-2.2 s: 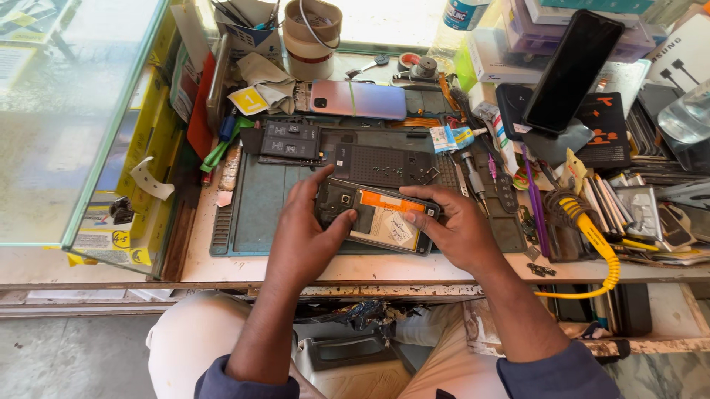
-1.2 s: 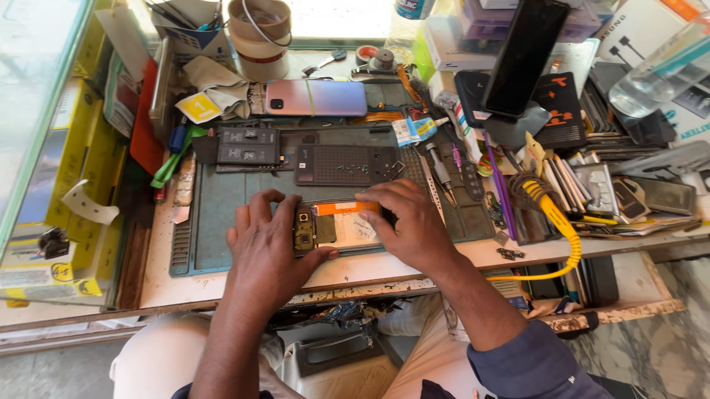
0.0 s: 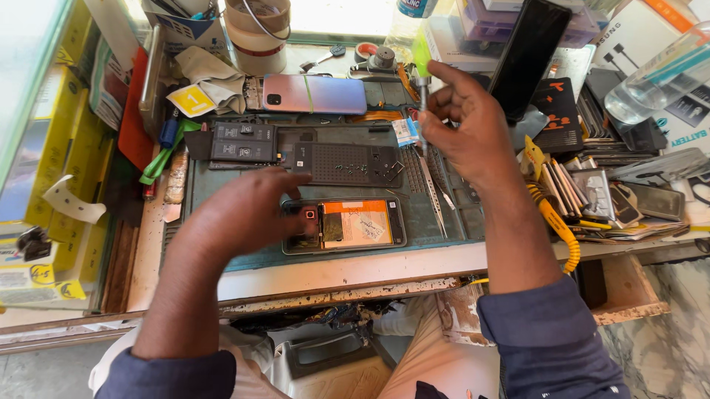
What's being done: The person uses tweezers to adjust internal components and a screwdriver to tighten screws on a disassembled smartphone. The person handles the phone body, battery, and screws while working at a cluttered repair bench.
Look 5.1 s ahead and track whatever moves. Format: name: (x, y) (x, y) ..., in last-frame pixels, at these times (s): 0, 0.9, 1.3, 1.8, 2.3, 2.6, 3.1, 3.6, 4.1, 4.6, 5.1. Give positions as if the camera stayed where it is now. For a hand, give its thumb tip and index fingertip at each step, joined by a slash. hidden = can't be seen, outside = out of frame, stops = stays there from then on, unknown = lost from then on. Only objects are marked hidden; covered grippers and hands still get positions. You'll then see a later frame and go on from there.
gray precision screwdriver: (424, 109) (401, 114) (391, 124) (380, 131) (379, 133) (392, 132) (391, 141) (387, 144) (383, 148) (411, 151) (404, 168)
left hand: (311, 226)/(311, 174) (389, 263)/(386, 210) (391, 257)/(386, 211) (390, 258)/(388, 208) (392, 260)/(388, 211) (370, 201)/(363, 177) (355, 193)/(352, 175) (353, 193)/(352, 192) (350, 191)/(351, 187) (379, 224)/(373, 187) (380, 237)/(375, 202)
right hand: (420, 122)/(430, 70) (394, 125)/(422, 95) (381, 135)/(400, 88) (375, 144)/(391, 105) (374, 146)/(387, 105) (388, 140)/(409, 94) (391, 148)/(405, 95) (386, 153)/(398, 100) (386, 161)/(395, 105) (406, 167)/(410, 114) (400, 186)/(392, 142)

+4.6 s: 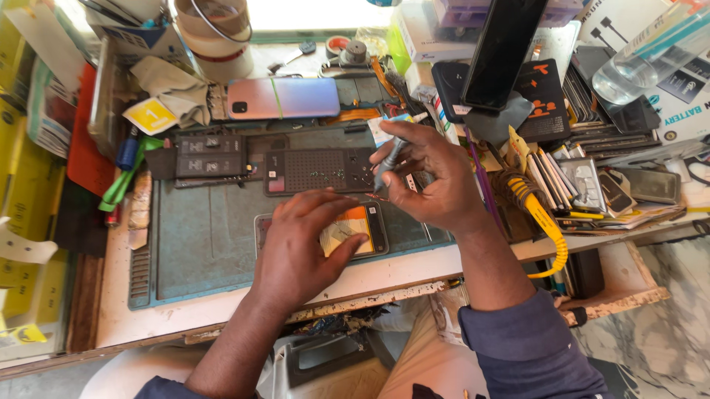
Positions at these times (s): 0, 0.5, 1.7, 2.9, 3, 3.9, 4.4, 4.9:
gray precision screwdriver: (388, 162) (383, 180) (394, 189) (388, 185) (391, 185) (385, 154) stops
left hand: (361, 240)/(352, 201) (363, 253)/(357, 215) (365, 253)/(360, 214) (366, 252)/(360, 213) (366, 253)/(360, 214) (367, 253)/(362, 214) (366, 255)/(362, 214) (347, 218)/(335, 187)
right hand: (384, 178)/(384, 123) (380, 199)/(367, 153) (373, 210)/(375, 168) (376, 205)/(372, 166) (376, 211)/(374, 167) (376, 163)/(393, 133) (372, 168)/(387, 139) (377, 168)/(395, 133)

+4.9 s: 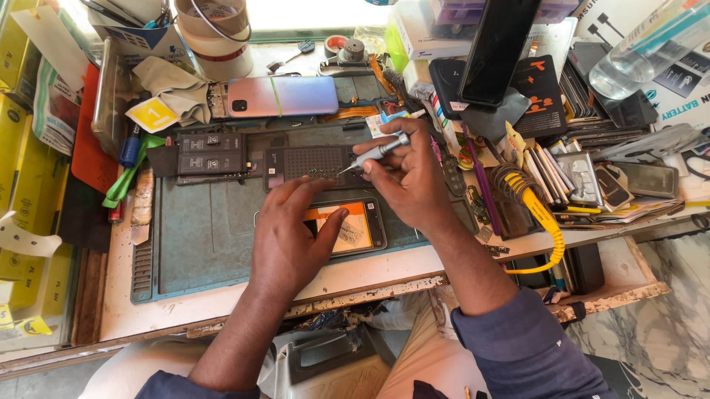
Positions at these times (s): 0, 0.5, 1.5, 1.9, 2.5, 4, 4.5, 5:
left hand: (340, 214)/(327, 183) (358, 226)/(335, 182) (354, 225)/(332, 176) (352, 226)/(336, 178) (361, 229)/(335, 176) (350, 228)/(337, 179) (351, 227)/(336, 175) (346, 217)/(332, 184)

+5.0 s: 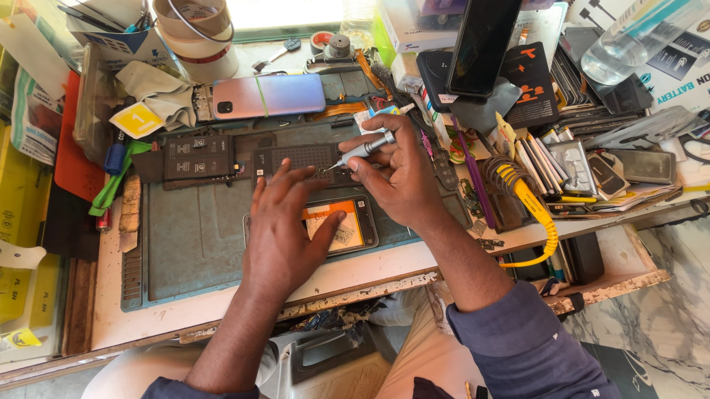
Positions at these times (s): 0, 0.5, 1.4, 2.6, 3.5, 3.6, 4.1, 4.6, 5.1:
gray precision screwdriver: (363, 150) (361, 154) (364, 152) (358, 155) (354, 163) (353, 164) (353, 167) (351, 169) (380, 160)
left hand: (338, 216)/(322, 183) (319, 194)/(309, 165) (296, 172)/(295, 169) (312, 186)/(317, 175) (312, 190)/(312, 182) (313, 191)/(314, 183) (316, 193)/(317, 187) (318, 197)/(320, 188) (327, 218)/(323, 206)
right hand: (355, 162)/(366, 128) (350, 168)/(362, 129) (353, 166)/(365, 126) (351, 167)/(360, 125) (345, 176)/(350, 134) (346, 178)/(347, 136) (342, 179)/(344, 131) (335, 187)/(344, 140) (370, 171)/(371, 122)

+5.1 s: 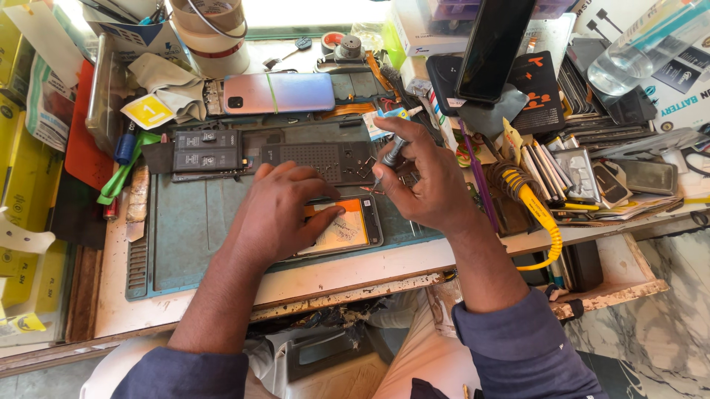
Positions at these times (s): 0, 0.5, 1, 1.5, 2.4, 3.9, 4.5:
gray precision screwdriver: (390, 158) (382, 161) (379, 166) (376, 168) (380, 162) stops
right hand: (380, 170)/(383, 120) (370, 175)/(368, 130) (375, 178)/(359, 136) (365, 184)/(359, 144) (363, 177)/(362, 138) (359, 182)/(361, 135) (359, 182)/(364, 132)

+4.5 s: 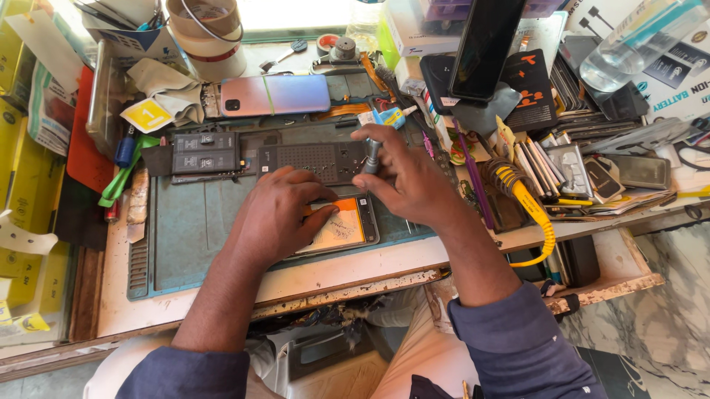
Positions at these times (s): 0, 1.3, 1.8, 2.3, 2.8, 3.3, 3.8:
gray precision screwdriver: (371, 161) (369, 148) (363, 157) (356, 162) (357, 161) (363, 163) (385, 203)
left hand: (333, 213)/(328, 202) (331, 215)/(330, 203) (323, 201)/(314, 183) (318, 201)/(316, 195) (317, 197)/(317, 190) (327, 207)/(325, 185) (339, 239)/(336, 201)
right hand: (354, 182)/(358, 132) (360, 156)/(372, 120) (352, 169)/(365, 125) (343, 177)/(354, 135) (346, 176)/(356, 133) (351, 176)/(358, 131) (376, 220)/(365, 182)

